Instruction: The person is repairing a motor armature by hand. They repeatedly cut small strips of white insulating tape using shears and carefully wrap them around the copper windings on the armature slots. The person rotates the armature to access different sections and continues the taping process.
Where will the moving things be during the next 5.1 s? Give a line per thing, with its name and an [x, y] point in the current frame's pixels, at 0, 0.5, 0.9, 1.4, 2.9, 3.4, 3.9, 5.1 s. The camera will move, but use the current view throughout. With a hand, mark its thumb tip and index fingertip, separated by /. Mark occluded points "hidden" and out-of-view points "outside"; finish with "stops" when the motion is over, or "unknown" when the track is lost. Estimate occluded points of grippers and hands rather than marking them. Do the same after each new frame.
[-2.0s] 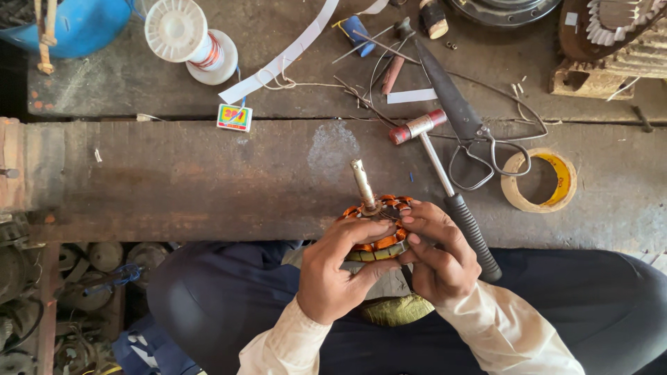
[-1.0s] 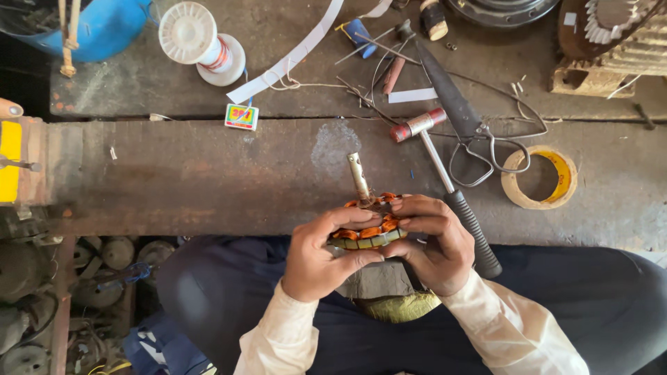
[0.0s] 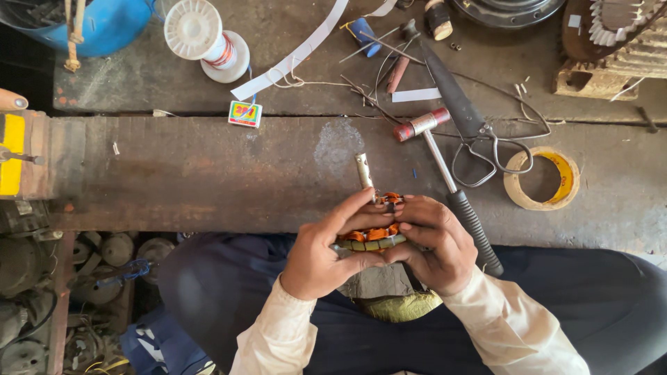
copper-wound motor armature with shaft: [372, 224] [378, 221] [379, 226] [379, 225] [382, 212] [382, 217] stops
left hand: [387, 263]/[371, 186] [393, 254]/[379, 190] [373, 239]/[381, 205] [375, 237]/[388, 208] [376, 227]/[377, 211] [376, 231]/[385, 212] [380, 234]/[384, 219] [383, 247]/[388, 221]
right hand: [380, 260]/[407, 228] [383, 241]/[410, 223] [383, 256]/[408, 224] [381, 255]/[405, 226] [375, 252]/[404, 223] stops

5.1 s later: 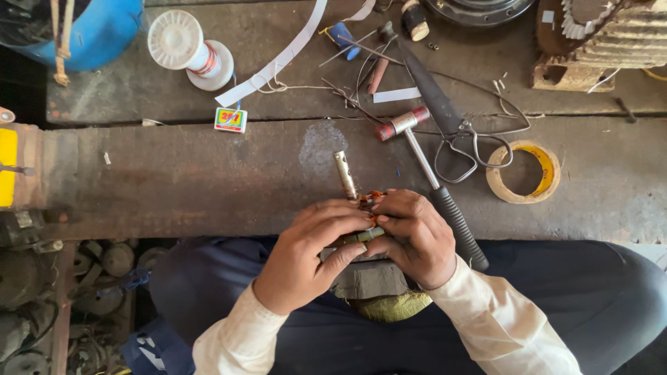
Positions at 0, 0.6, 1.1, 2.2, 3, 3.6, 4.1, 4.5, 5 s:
copper-wound motor armature with shaft: [359, 219] [359, 218] [355, 205] [359, 195] [359, 195] [365, 194] [366, 186] [365, 186] [352, 184]
left hand: [364, 246]/[368, 219] [361, 241]/[366, 218] [362, 217]/[354, 194] [363, 218]/[371, 172] [363, 211]/[363, 170] [361, 204]/[351, 200] [359, 195]/[360, 190] [349, 190]/[355, 184] [341, 182]/[326, 170]
right hand: [359, 251]/[386, 221] [359, 237]/[385, 217] [369, 220]/[375, 197] [374, 205]/[379, 195] [381, 209]/[385, 201] [387, 211]/[383, 207] [385, 200]/[385, 195] [382, 192]/[377, 182] [398, 100]/[390, 81]

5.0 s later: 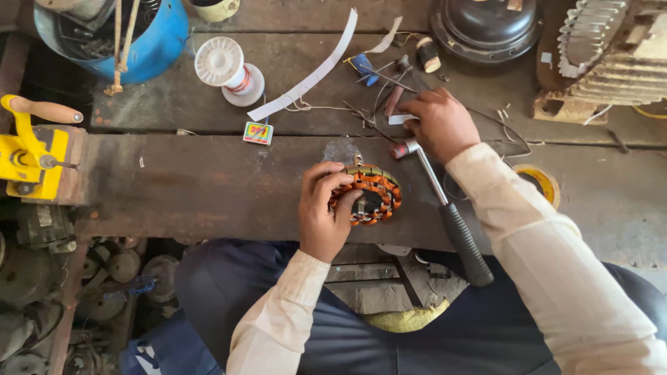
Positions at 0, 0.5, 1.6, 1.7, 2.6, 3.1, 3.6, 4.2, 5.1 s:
large metal shears: [453, 135] [453, 135] [458, 137] [460, 136] [417, 210] stops
short white insulating strip: [402, 119] [407, 119] [373, 105] [376, 108] [433, 134] [435, 136] [403, 116] stops
left hand: [358, 190]/[347, 176] [329, 178]/[314, 156] [343, 113]/[349, 100] [344, 114]/[352, 100] [394, 150]/[394, 135] [395, 152]/[394, 138] [391, 147]/[394, 130] [393, 148]/[393, 133] [391, 150]/[393, 136]
right hand: [408, 127]/[402, 110] [408, 126]/[405, 116] [471, 182]/[482, 144] [469, 177]/[480, 136] [398, 268]/[398, 217] stops

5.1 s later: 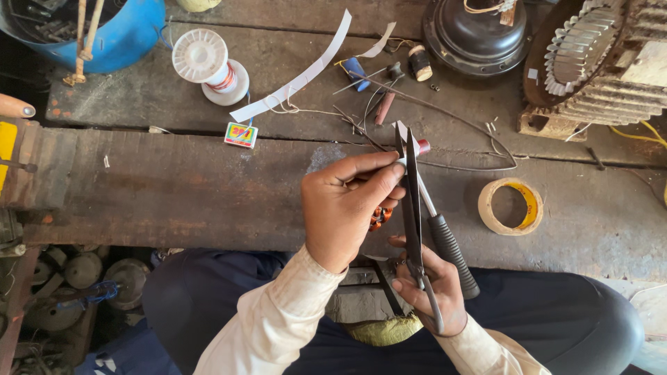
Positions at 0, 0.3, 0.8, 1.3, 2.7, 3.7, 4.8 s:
large metal shears: [414, 232] [412, 232] [415, 234] [412, 232] [435, 144] stops
tiny white insulating piece: [401, 161] [400, 163] [397, 162] [396, 161] [376, 171] [371, 172] [389, 181]
left hand: [393, 171]/[394, 156] [395, 170]/[397, 155] [389, 167]/[395, 146] [388, 167]/[388, 153] [368, 173]/[368, 163] [366, 172]/[362, 170] [378, 180]/[379, 172]
right hand: [393, 288]/[392, 239] [392, 285]/[391, 240] [395, 289]/[392, 236] [392, 288]/[392, 237] [388, 178]/[391, 161] [378, 180]/[385, 170] [402, 191]/[404, 172]

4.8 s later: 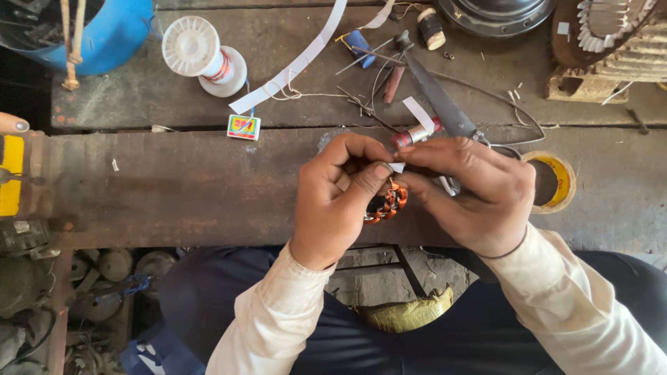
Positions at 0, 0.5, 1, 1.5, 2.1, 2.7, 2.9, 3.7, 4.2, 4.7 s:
copper-wound motor armature with shaft: [373, 198] [373, 198] [354, 193] [374, 189] [382, 198] stops
tiny white insulating piece: [397, 167] [385, 167] [399, 171] [393, 189] [393, 206] stops
left hand: [385, 166]/[385, 156] [376, 168]/[374, 159] [346, 178]/[323, 156] [377, 195]/[366, 183] [377, 211]/[375, 203] [379, 214]/[376, 209] [379, 213]/[378, 209] [384, 214]/[381, 208] stops
right hand: [412, 177]/[413, 158] [405, 176]/[404, 161] [410, 174]/[410, 165] [398, 196]/[404, 193] [401, 215]/[401, 206] [404, 214]/[410, 207] [403, 213]/[404, 206] stops

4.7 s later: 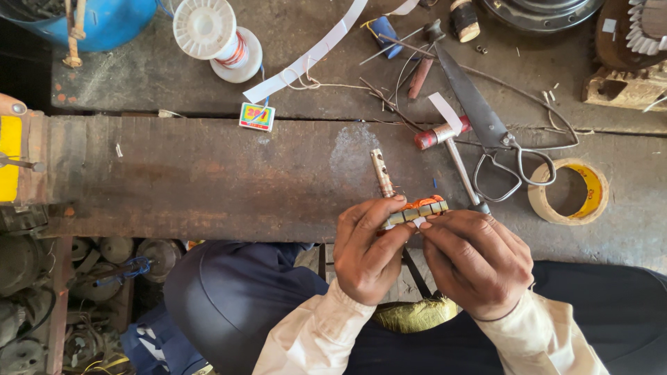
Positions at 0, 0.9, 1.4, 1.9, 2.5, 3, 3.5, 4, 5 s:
copper-wound motor armature with shaft: [407, 211] [406, 210] [398, 210] [398, 212] [405, 236] [403, 235] [406, 233] [401, 241] [399, 241]
left hand: [407, 227]/[406, 225] [411, 224]/[401, 221] [410, 219]/[380, 207] [412, 222]/[379, 227] [424, 265]/[411, 231] [425, 267]/[409, 244] [426, 266]/[411, 245] [408, 269]/[400, 236] [413, 269]/[408, 245]
right hand: [430, 232]/[428, 222] [433, 236]/[423, 216] [419, 223]/[428, 202] [421, 225]/[432, 211] [419, 261]/[442, 240] [422, 256]/[442, 243] [425, 253]/[445, 244] [414, 287]/[430, 236] [414, 280]/[425, 235]

